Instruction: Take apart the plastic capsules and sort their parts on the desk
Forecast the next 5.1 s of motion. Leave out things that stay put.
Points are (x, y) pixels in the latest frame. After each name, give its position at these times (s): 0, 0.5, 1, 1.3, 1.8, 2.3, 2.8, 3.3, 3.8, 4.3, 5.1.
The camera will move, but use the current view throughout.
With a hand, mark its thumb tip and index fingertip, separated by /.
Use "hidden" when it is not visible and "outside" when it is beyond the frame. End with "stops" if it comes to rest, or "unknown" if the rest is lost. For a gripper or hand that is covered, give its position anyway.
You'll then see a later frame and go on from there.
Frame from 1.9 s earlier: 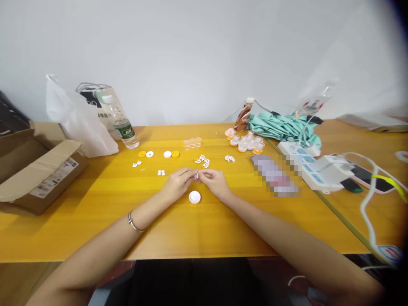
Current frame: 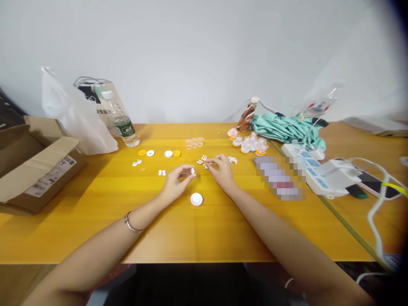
white slotted plastic piece: (205, 165) (197, 169) stops
white slotted plastic piece: (193, 172) (194, 175) (197, 175) (197, 177) (200, 181) (200, 182) (199, 181) (198, 180) (198, 181) (198, 180) (198, 177)
white plastic rotor piece: (192, 171) (193, 174) hidden hidden hidden hidden hidden (198, 179) (197, 180) (197, 180) (196, 177)
left hand: (195, 175)/(194, 170) (194, 176)/(196, 173) (192, 178)/(198, 174) (195, 182)/(200, 175) (196, 185)/(202, 178) (197, 185)/(201, 180) (197, 184)/(202, 180) (196, 180)/(196, 181) (196, 181)/(196, 183) (196, 179)/(196, 181) (196, 182)/(197, 173)
right hand: (206, 163)/(205, 162) (200, 172)/(198, 171) (197, 177)/(197, 177) (197, 178)/(198, 178) (199, 181)/(197, 180) (199, 181)/(198, 181) (200, 181)/(199, 181) (199, 179)/(197, 179) (199, 182)/(194, 180) (200, 177)/(196, 176) (197, 180)/(196, 175)

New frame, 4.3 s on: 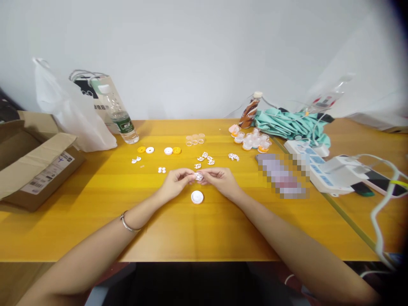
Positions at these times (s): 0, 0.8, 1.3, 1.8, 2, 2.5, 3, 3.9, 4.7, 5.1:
white round lid: (197, 197) (197, 197) (197, 197) (197, 197) (197, 197) (197, 197) (197, 197) (197, 197) (197, 195) (190, 175)
white slotted plastic piece: (199, 177) (199, 174) (200, 173) (204, 170) (207, 164) stops
white plastic rotor piece: (198, 177) (197, 174) (194, 171) (188, 166) (190, 168) (192, 169) (195, 174) (239, 157) stops
left hand: (197, 176)/(197, 178) (197, 179)/(198, 170) (197, 176)/(197, 171) (189, 170)/(190, 164) (191, 172)/(192, 165) (193, 173)/(194, 166) (195, 174)/(194, 171) (196, 178)/(197, 175) (196, 203)/(197, 193) (188, 179)/(187, 173)
right hand: (201, 174)/(197, 173) (198, 177)/(197, 172) (199, 175)/(198, 172) (204, 172)/(203, 168) (206, 166)/(204, 161) (204, 164)/(201, 159) (198, 177)/(193, 175) (241, 158)/(241, 158) (198, 204)/(200, 192) (199, 199)/(200, 191)

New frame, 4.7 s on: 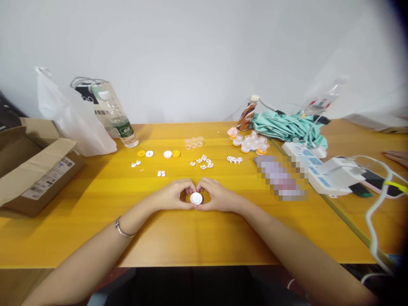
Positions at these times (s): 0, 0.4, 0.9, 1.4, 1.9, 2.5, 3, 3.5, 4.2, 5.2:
white round lid: (196, 198) (189, 178) (167, 161) stops
tiny white gear: hidden hidden hidden hidden hidden hidden hidden (198, 194) (196, 194) (159, 177)
left hand: (195, 207)/(196, 196) (187, 182)/(186, 176) (168, 165)/(165, 163) (172, 164)/(172, 161) (196, 198)/(198, 198) (198, 197)/(195, 197) (195, 197)/(194, 200) (196, 199)/(194, 198) (196, 194)/(200, 195) (160, 176)/(157, 177)

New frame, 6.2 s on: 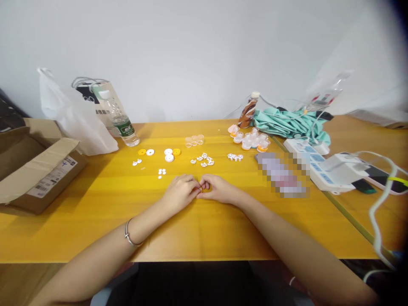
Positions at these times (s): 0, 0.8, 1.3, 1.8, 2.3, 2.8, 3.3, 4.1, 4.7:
tiny white gear: (159, 177) (159, 177) (164, 177) (169, 177) stops
left hand: (200, 190)/(200, 189) (198, 189)/(198, 191) (174, 172)/(173, 175) (164, 176)/(163, 178) (163, 176)/(157, 178) (175, 173)/(168, 177) (196, 188)/(194, 188) (195, 190)/(194, 188) (197, 190)/(197, 190)

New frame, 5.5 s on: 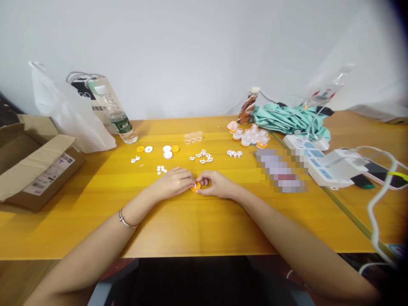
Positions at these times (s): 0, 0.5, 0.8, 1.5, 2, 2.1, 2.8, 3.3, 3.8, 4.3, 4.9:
left hand: (194, 185)/(194, 185) (194, 186)/(191, 186) (194, 186)/(191, 186) (194, 186)/(194, 186) (194, 186)/(194, 184) (194, 186)/(194, 184) (192, 174)/(190, 175) (158, 159)/(156, 160) (141, 167)/(138, 169) (157, 159)/(154, 162) (164, 159)/(167, 159)
right hand: (197, 191)/(197, 186) (197, 191)/(198, 185) (198, 191)/(199, 185) (198, 190)/(198, 185) (198, 191)/(198, 186) (198, 191)/(197, 185) (199, 190)/(197, 185) (199, 191)/(198, 184) (198, 191)/(198, 184) (198, 187)/(199, 180) (200, 175)/(199, 167)

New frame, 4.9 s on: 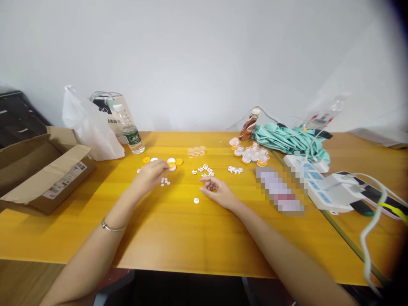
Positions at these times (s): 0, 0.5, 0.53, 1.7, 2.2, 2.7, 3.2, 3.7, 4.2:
small white disc: (196, 201) (196, 201) (196, 201) (139, 171) hidden hidden hidden (120, 181) (120, 181)
left hand: (168, 172)/(171, 173) (156, 165)/(158, 167) (158, 165)/(160, 167) (135, 172)/(135, 172) (146, 168)/(146, 167) (133, 177)/(129, 181) (137, 167)/(134, 165) (158, 164)/(156, 157) (159, 165)/(158, 160)

